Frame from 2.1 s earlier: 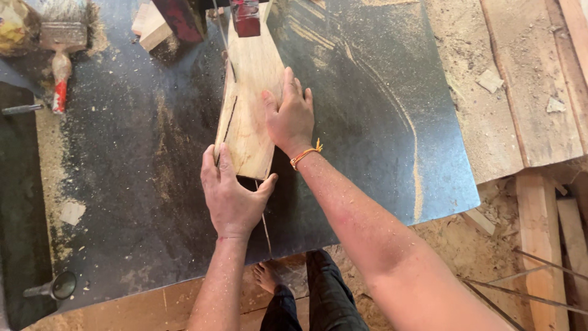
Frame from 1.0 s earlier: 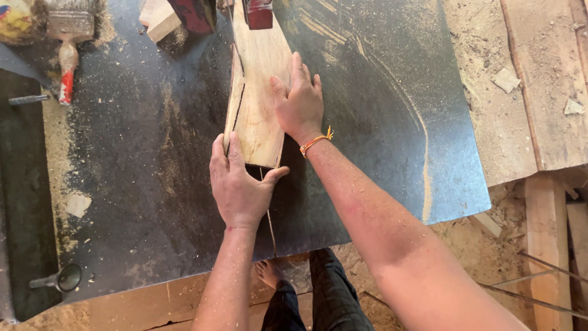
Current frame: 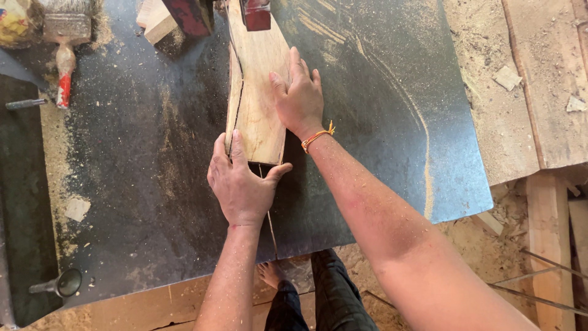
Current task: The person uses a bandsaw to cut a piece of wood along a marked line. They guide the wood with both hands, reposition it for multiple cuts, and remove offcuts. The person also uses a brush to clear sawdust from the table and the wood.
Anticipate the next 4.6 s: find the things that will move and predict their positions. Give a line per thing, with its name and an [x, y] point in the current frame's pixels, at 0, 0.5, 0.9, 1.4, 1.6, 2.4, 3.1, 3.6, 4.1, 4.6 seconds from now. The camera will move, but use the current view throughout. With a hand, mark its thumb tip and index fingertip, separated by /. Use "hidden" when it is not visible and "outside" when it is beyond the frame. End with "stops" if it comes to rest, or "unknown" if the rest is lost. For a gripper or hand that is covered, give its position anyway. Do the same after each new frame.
curved wooden workpiece: [265, 64] [264, 64] [263, 62] [287, 68] [291, 73] [297, 92] [314, 204] [289, 192] [278, 190] [276, 188]
long narrow wood offcut: [234, 94] [105, 132] stops
left hand: [291, 166]/[232, 133] [293, 166]/[235, 132] [294, 162]/[249, 136] [320, 181]/[301, 155] [257, 154]/[218, 138] [188, 216]/[153, 206] [235, 211]/[210, 189] [247, 164]/[217, 140] [241, 156]/[220, 128] [241, 149]/[221, 122]
right hand: [273, 75]/[298, 49] [272, 74]/[297, 47] [272, 75]/[295, 45] [317, 88]/[321, 70] [317, 113]/[341, 85] [361, 138]/[383, 126] [323, 310]/[360, 254] [327, 299]/[349, 241] [294, 307]/[330, 255] [290, 305]/[328, 253]

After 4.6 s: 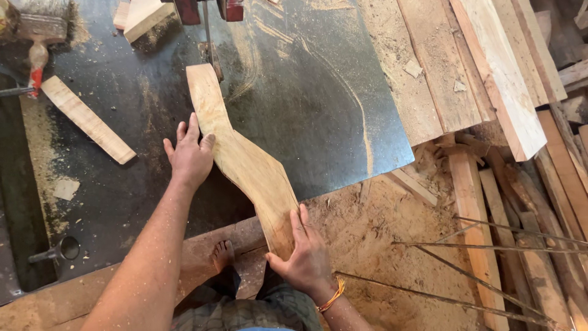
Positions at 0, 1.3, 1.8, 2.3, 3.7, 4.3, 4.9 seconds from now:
curved wooden workpiece: [246, 165] [243, 156] [240, 153] [239, 152] [242, 144] [244, 138] [245, 134]
left hand: [212, 135]/[191, 114] [210, 128]/[188, 109] [205, 126]/[184, 107] [213, 138]/[186, 116] [220, 133]/[190, 115] [224, 131]/[192, 111] [222, 125]/[191, 106]
right hand: [269, 257]/[296, 209] [271, 244]/[297, 197] [267, 241]/[294, 195] [267, 240]/[293, 194] [262, 227]/[289, 184] [267, 223]/[292, 179] [266, 217]/[291, 174]

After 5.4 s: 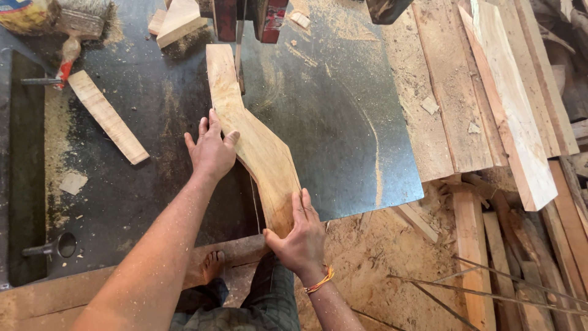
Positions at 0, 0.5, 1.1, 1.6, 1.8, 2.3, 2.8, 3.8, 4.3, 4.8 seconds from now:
curved wooden workpiece: [255, 143] [254, 141] [253, 139] [254, 135] [253, 134] [254, 133] [254, 130] [252, 122] stops
left hand: [236, 134]/[209, 111] [234, 130]/[207, 107] [231, 124]/[204, 102] [231, 121]/[203, 98] [231, 119]/[204, 96] [232, 122]/[205, 100] [238, 130]/[209, 107] [234, 122]/[207, 99] stops
right hand: [269, 232]/[299, 192] [266, 228]/[297, 188] [262, 224]/[294, 184] [258, 221]/[292, 181] [258, 220]/[293, 180] [256, 223]/[290, 181] [258, 218]/[289, 178] [251, 211]/[285, 174] [247, 209]/[283, 173] [246, 209]/[282, 171]

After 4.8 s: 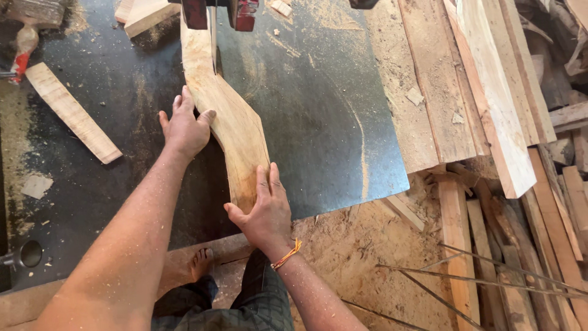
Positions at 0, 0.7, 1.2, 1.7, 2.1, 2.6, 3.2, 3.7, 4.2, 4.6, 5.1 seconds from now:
curved wooden workpiece: [231, 113] [237, 167] [242, 170] [266, 188] [269, 184] [262, 153] [259, 148] [271, 173] [270, 170] [269, 170] [265, 168]
left hand: [213, 112]/[181, 88] [215, 178]/[169, 148] [191, 208]/[171, 159] [244, 273]/[221, 228] [268, 284]/[250, 232] [296, 251]/[264, 194] [302, 236]/[258, 192] [251, 173]/[215, 146] [246, 160]/[221, 133] [245, 158]/[220, 133] [293, 159]/[293, 135]
right hand: [228, 207]/[264, 166] [303, 243]/[314, 206] [301, 224]/[314, 206] [253, 235]/[285, 208] [256, 250]/[294, 214] [269, 200]/[293, 164] [268, 200]/[288, 155] [286, 228]/[306, 184] [287, 227]/[305, 183] [287, 226]/[305, 183] [283, 223]/[303, 177]

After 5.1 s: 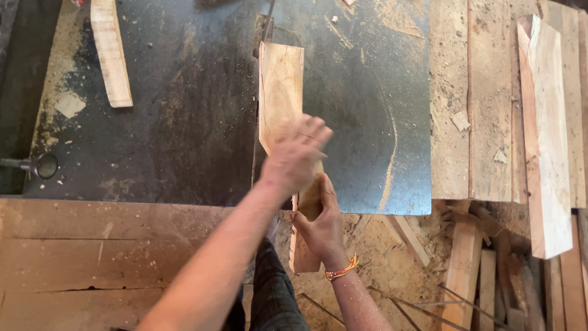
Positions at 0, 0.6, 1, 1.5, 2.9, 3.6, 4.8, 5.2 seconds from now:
curved wooden workpiece: [289, 152] [292, 148] [294, 145] [295, 141] [295, 134] [293, 129] [289, 121] [288, 117]
left hand: [320, 151]/[326, 126] [339, 154]/[326, 151] [343, 149]/[331, 145] [339, 146]/[330, 146] [333, 138]/[327, 137] [332, 134]/[325, 134] [330, 127]/[324, 127] [330, 124]/[324, 124]
right hand: [293, 212]/[325, 171] [298, 206]/[328, 164] [305, 203]/[332, 161] [304, 197]/[332, 155] [297, 195]/[330, 158] [295, 190]/[329, 154] [289, 181]/[325, 146] [287, 176]/[323, 141]

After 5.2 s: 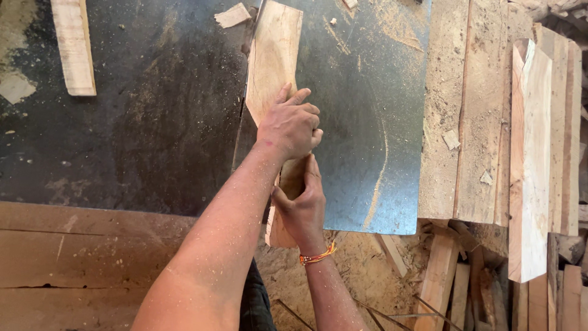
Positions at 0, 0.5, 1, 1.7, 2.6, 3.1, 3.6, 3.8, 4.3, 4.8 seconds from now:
curved wooden workpiece: [276, 121] [276, 117] [275, 113] [278, 105] [276, 101] [277, 97] [279, 100] [278, 102] [278, 94] [276, 93]
left hand: [319, 132]/[313, 132] [317, 129]/[312, 130] [318, 125]/[311, 125] [316, 120]/[310, 119] [315, 114]/[303, 117] [316, 111]/[306, 111] [259, 193]/[252, 159] [268, 219]/[247, 166] [267, 208]/[244, 157] [265, 205]/[244, 150]
right hand: [269, 185]/[311, 151] [269, 182]/[310, 147] [267, 175]/[309, 143] [268, 172]/[310, 137] [264, 164]/[307, 133] [260, 158]/[307, 130] [259, 154]/[305, 131] [256, 151]/[300, 130] [254, 144]/[299, 125] [252, 139]/[300, 118]

